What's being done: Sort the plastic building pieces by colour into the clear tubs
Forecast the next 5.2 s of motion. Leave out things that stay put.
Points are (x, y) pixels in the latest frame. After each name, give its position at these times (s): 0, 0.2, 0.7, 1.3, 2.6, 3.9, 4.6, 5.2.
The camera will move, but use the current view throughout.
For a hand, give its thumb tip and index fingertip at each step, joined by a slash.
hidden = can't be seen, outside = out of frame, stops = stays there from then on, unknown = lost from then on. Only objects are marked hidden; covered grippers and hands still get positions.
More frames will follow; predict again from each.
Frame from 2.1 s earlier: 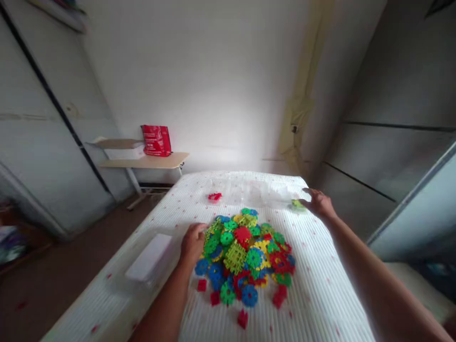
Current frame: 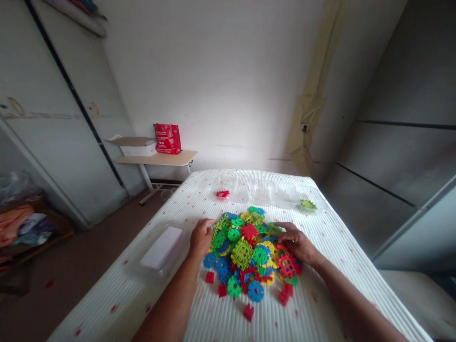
lime green square lattice piece: (274, 230) (273, 229) (275, 230) (277, 229) (278, 229) (315, 199) (309, 203) (309, 203)
right hand: (282, 241)/(278, 246) (285, 234)/(279, 236) (283, 230)/(281, 226) (287, 223)/(287, 222) (279, 235)/(277, 222) (311, 200)/(320, 194) (292, 219)/(290, 215) (290, 228)/(285, 226)

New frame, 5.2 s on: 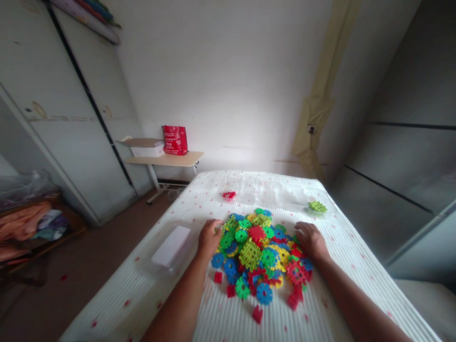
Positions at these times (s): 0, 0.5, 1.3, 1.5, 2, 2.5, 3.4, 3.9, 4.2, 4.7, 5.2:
red toothed plastic piece: (256, 234) (256, 234) (260, 231) (261, 231) (303, 267) (303, 276) (237, 224) (235, 228) (235, 230) (228, 192) (230, 194)
red square lattice piece: (296, 273) (296, 273) (296, 273) (296, 273) (296, 273) (308, 278) hidden hidden hidden hidden hidden
left hand: (218, 229)/(223, 222) (222, 231)/(223, 224) (262, 239)/(259, 231) (261, 238)/(259, 230) (303, 278)/(309, 255) (298, 284)/(312, 274) (236, 234)/(235, 223) (233, 240)/(238, 223) (233, 240)/(238, 224) (229, 199)/(227, 193) (226, 190)/(223, 181)

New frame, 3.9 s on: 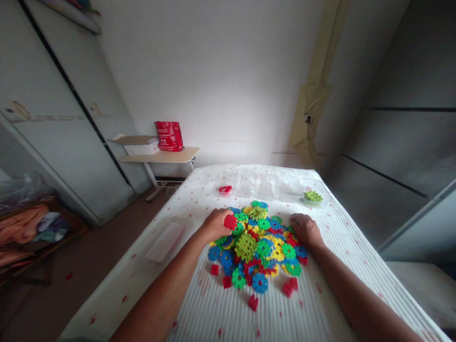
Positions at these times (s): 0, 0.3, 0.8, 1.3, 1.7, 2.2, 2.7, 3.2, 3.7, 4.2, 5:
red toothed plastic piece: (230, 221) (230, 223) (222, 186) stops
lime green square lattice piece: (246, 247) (246, 247) (246, 247) (246, 247) (246, 247) (246, 247) (246, 247) (246, 247) (246, 247) (243, 246) (267, 225)
left hand: (228, 233)/(233, 216) (228, 233)/(234, 217) (224, 193)/(221, 187) (221, 184)/(217, 175) (218, 207)/(219, 196) (221, 222)/(221, 215) stops
right hand: (293, 222)/(289, 222) (293, 221)/(289, 222) (293, 221)/(288, 222) (292, 221)/(289, 222) (293, 222)/(288, 223) (293, 219)/(290, 220) (280, 246)/(270, 234) (280, 242)/(271, 231) (276, 236)/(270, 228) (242, 261)/(242, 236) (269, 233)/(267, 215)

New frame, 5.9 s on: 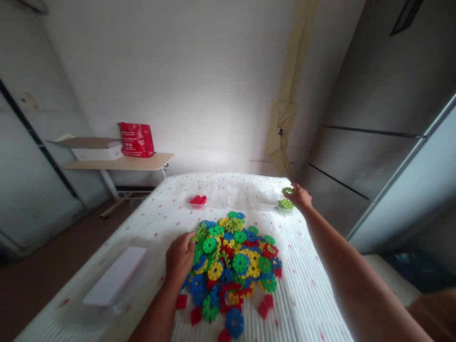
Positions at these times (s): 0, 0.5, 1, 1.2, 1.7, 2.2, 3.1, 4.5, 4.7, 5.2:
lime green square lattice piece: (288, 191) (284, 202) (284, 202) (284, 202) (284, 202) (284, 202) (284, 202) hidden hidden hidden
lime green square lattice piece: (234, 225) (234, 225) (234, 225) (234, 226) (232, 223) (235, 223) (241, 216) (283, 200) stops
right hand: (286, 194)/(290, 186) (284, 188)/(286, 185) (245, 225)/(237, 222) (242, 230)/(228, 219) (233, 231)/(226, 215) (234, 228)/(234, 215) (241, 223)/(242, 208) (254, 231)/(251, 229) (245, 243)/(239, 245) (216, 277)/(211, 257)

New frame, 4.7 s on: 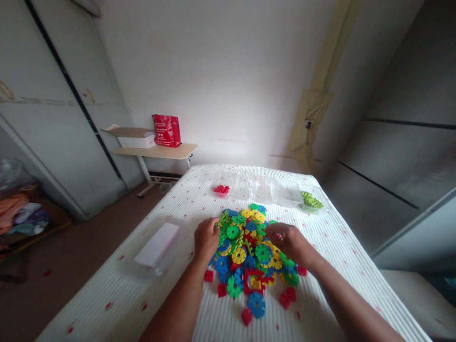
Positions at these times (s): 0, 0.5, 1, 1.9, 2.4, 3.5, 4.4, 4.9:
left hand: (216, 227)/(220, 219) (217, 228)/(221, 219) (230, 231)/(234, 219) (218, 228)/(223, 220) stops
right hand: (270, 235)/(264, 235) (241, 261)/(236, 242) (263, 240)/(263, 243) (292, 223)/(287, 224) (292, 224)/(288, 223) (294, 224)/(290, 223) (296, 244)/(286, 230) (296, 242)/(286, 229)

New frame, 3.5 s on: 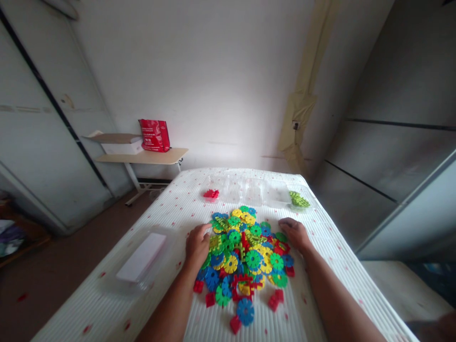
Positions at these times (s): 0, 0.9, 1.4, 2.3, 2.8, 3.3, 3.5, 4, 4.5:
green gear piece: (281, 237) (279, 236) (280, 236) (279, 236) (278, 226) (267, 226) (267, 225) (269, 226) (263, 225)
right hand: (282, 225)/(278, 224) (284, 245)/(274, 231) (284, 243)/(274, 230) (283, 243)/(274, 231) (277, 230)/(271, 220) (271, 229)/(262, 221) (272, 230)/(261, 222) (270, 230)/(263, 222) (264, 227)/(259, 220)

